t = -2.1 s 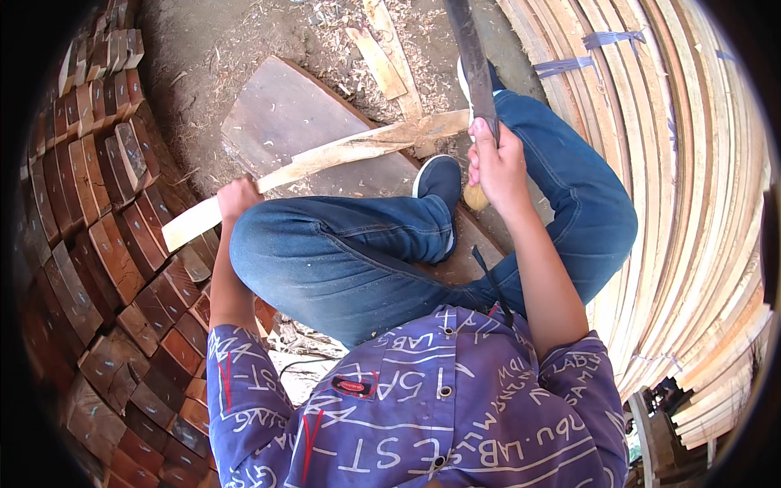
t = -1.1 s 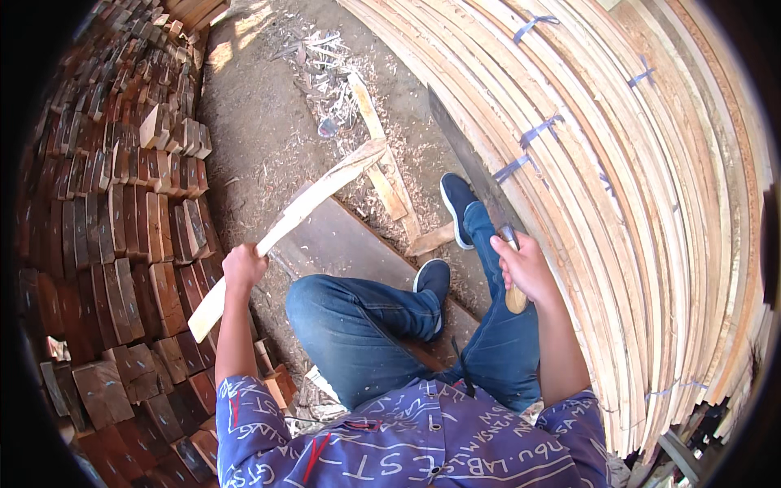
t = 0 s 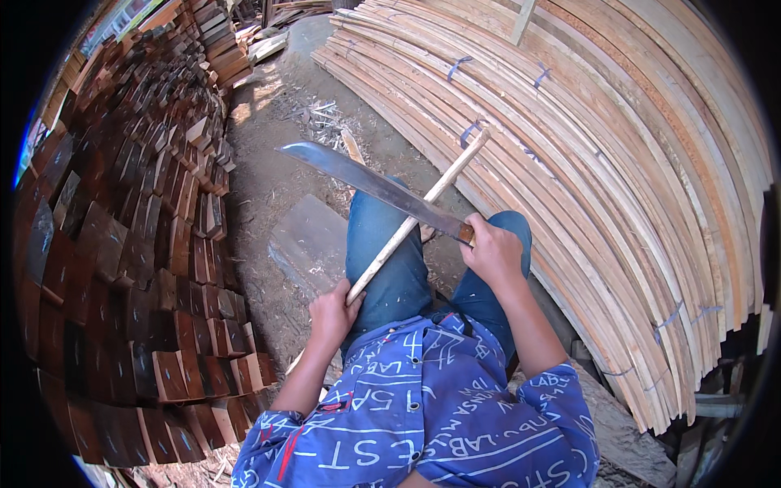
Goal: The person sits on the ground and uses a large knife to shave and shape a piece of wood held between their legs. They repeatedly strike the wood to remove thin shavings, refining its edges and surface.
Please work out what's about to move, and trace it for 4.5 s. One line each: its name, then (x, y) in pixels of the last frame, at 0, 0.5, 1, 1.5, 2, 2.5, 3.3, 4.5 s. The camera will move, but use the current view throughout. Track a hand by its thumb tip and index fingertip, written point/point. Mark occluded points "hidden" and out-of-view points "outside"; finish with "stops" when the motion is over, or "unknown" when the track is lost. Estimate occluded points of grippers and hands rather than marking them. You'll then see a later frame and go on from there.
large machete with wooden handle: (384, 190) (450, 144) (395, 163) (408, 158) (441, 157) (463, 138) (463, 142) (464, 159)
long pale carved wooden slat: (399, 235) (398, 237) (399, 228) (398, 228) (407, 215) stops
left hand: (363, 294)/(346, 291) (372, 298)/(357, 286) (356, 289)/(352, 284) (362, 286)/(349, 290) (364, 270)/(355, 276) stops
right hand: (463, 241)/(470, 225) (504, 199)/(509, 195) (469, 227)/(477, 224) (478, 213)/(485, 207) (457, 233)/(466, 237) (462, 208)/(471, 213) (465, 226)/(474, 227) (472, 230)/(472, 247)

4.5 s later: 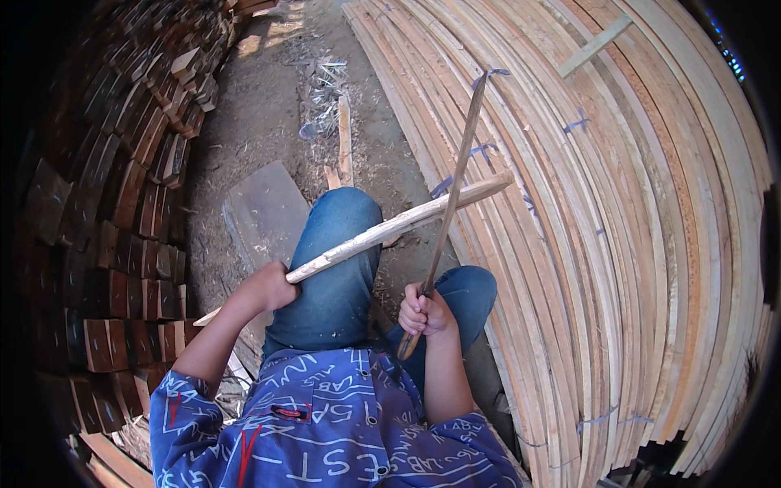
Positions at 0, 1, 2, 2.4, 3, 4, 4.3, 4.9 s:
large machete with wooden handle: (451, 205) (483, 158) (474, 179) (443, 183) (480, 169) (457, 172) (441, 182) (492, 171)
right hand: (426, 296)/(421, 309) (445, 249)/(448, 264) (439, 275)/(443, 284) (435, 279)/(439, 284) (450, 270)/(456, 282) (455, 270)/(459, 280) (446, 281)/(451, 289) (454, 272)/(460, 280)

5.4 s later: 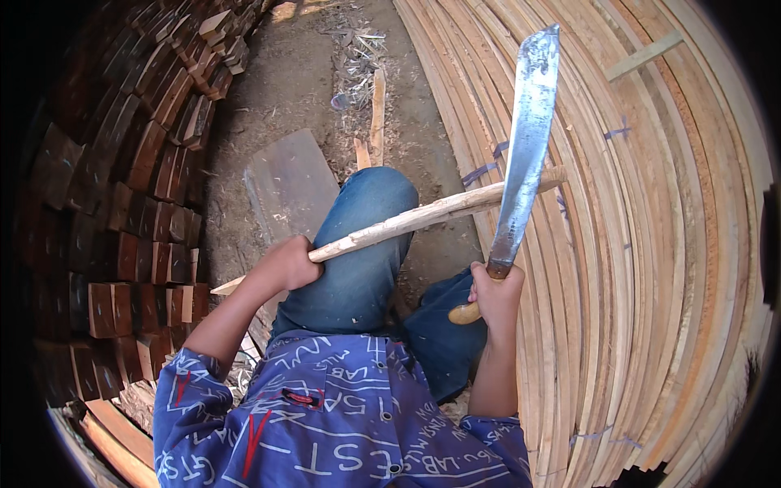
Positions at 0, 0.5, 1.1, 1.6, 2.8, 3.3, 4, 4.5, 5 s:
large machete with wooden handle: (525, 165) (471, 167) (477, 171) (511, 176) (475, 175) (516, 180) (481, 197) (508, 194) (532, 198)
right hand: (474, 265)/(477, 277) (465, 267)/(469, 278) (470, 275)/(474, 283) (474, 276)/(480, 287) (463, 285)/(471, 297) (477, 287)/(484, 299) (461, 299)/(471, 310) (466, 287)/(474, 300) (467, 285)/(472, 297)

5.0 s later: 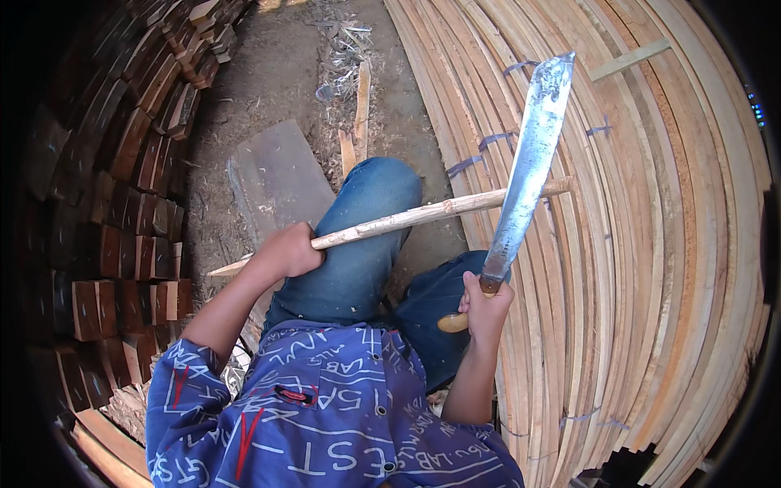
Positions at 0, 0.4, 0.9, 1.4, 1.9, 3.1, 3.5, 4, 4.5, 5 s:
large machete with wooden handle: (525, 189) (499, 183) (407, 177) (421, 141) (466, 155) (558, 197) (500, 189) (554, 217) (514, 220) (525, 222)
long pale carved wooden slat: (397, 221) (399, 220) (395, 217) (396, 215) (395, 209) (375, 218) (372, 231) (377, 242) (371, 246) (386, 235)
left hand: (316, 252)/(305, 249) (315, 251)/(306, 246) (316, 251)/(305, 247) (318, 252)/(309, 253) (314, 260)/(305, 257) (297, 274)/(297, 263) (291, 272)/(281, 264) (294, 250)/(287, 245) (294, 240)/(286, 235) (300, 251)/(298, 244)
right hand: (462, 272)/(467, 283) (454, 278)/(457, 289) (429, 282)/(436, 282) (458, 255)/(479, 241) (513, 249)/(523, 249) (546, 280)/(553, 283) (482, 271)/(484, 284) (496, 283)/(494, 297) (470, 289)/(476, 295) (479, 292)/(484, 306)

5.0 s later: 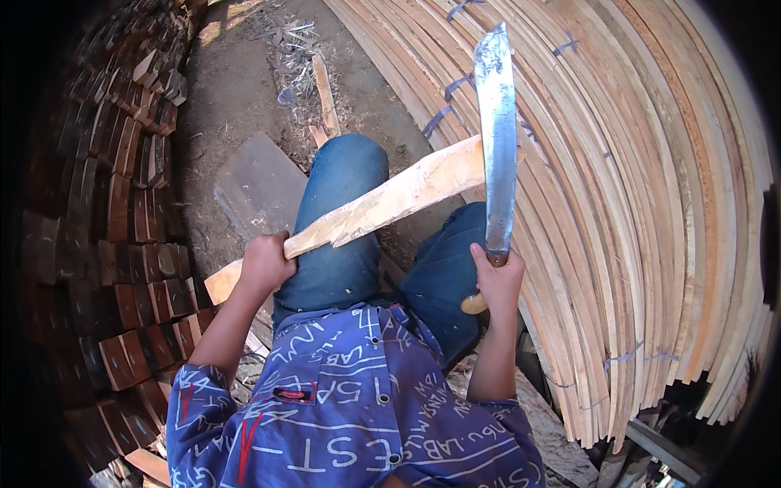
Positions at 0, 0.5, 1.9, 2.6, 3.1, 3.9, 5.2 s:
large machete with wooden handle: (500, 159) (427, 174) (489, 137) (467, 159) (521, 147) (495, 158) (406, 145)
long pale carved wooden slat: (366, 213) (360, 219) (362, 221) (362, 222) (365, 216) (350, 213) (309, 210)
left hand: (287, 253)/(283, 247) (284, 258)/(280, 251) (284, 263)/(282, 255) (285, 264)/(281, 257) (284, 263)/(282, 255) (278, 264)/(276, 260) (257, 282)/(256, 274)
right hand: (472, 245)/(483, 259) (463, 257)/(471, 258) (477, 233)/(486, 243) (483, 251)/(493, 256) (486, 249)/(494, 258) (481, 257)/(489, 260) (442, 240)/(452, 235)

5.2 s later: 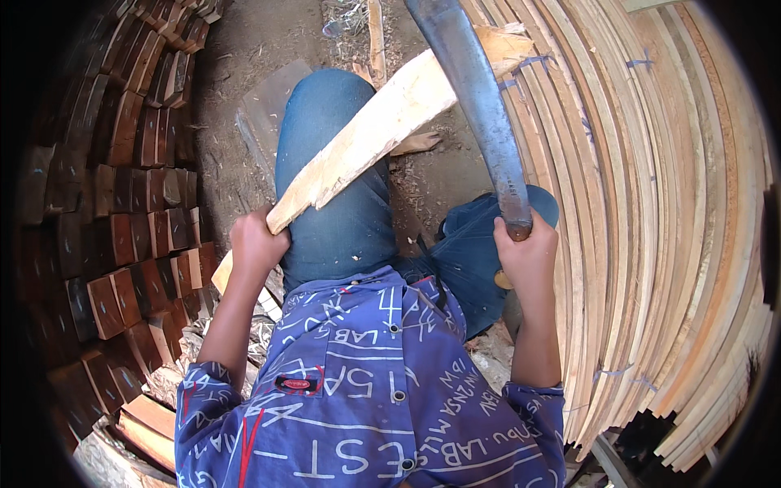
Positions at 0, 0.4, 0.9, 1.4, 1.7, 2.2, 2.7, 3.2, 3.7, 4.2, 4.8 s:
large machete with wooden handle: (484, 110) (386, 134) (481, 80) (354, 76) (341, 123) (499, 51) (352, 85) (358, 111) (332, 115) (418, 40) (535, 48)
long pale carved wooden slat: (351, 152) (349, 167) (349, 165) (359, 149) (353, 160) (360, 161) (352, 140) (352, 144) (358, 149) (362, 138) (367, 141)
left hand: (277, 225)/(276, 215) (276, 235)/(274, 225) (276, 240)/(276, 226) (282, 237)/(285, 221) (284, 237)/(283, 228) (289, 235)/(289, 225) (280, 236)/(283, 222) (282, 237)/(284, 226) (286, 233)/(291, 220) stops
right hand: (499, 221)/(510, 218) (477, 222)/(489, 214) (493, 210)/(500, 197) (454, 170)/(471, 153) (457, 134)/(467, 125) (555, 147)/(563, 146) (456, 138)/(474, 133) (466, 146)/(475, 134) (454, 161)/(466, 156) (493, 155)/(501, 156) (532, 143)/(537, 159)

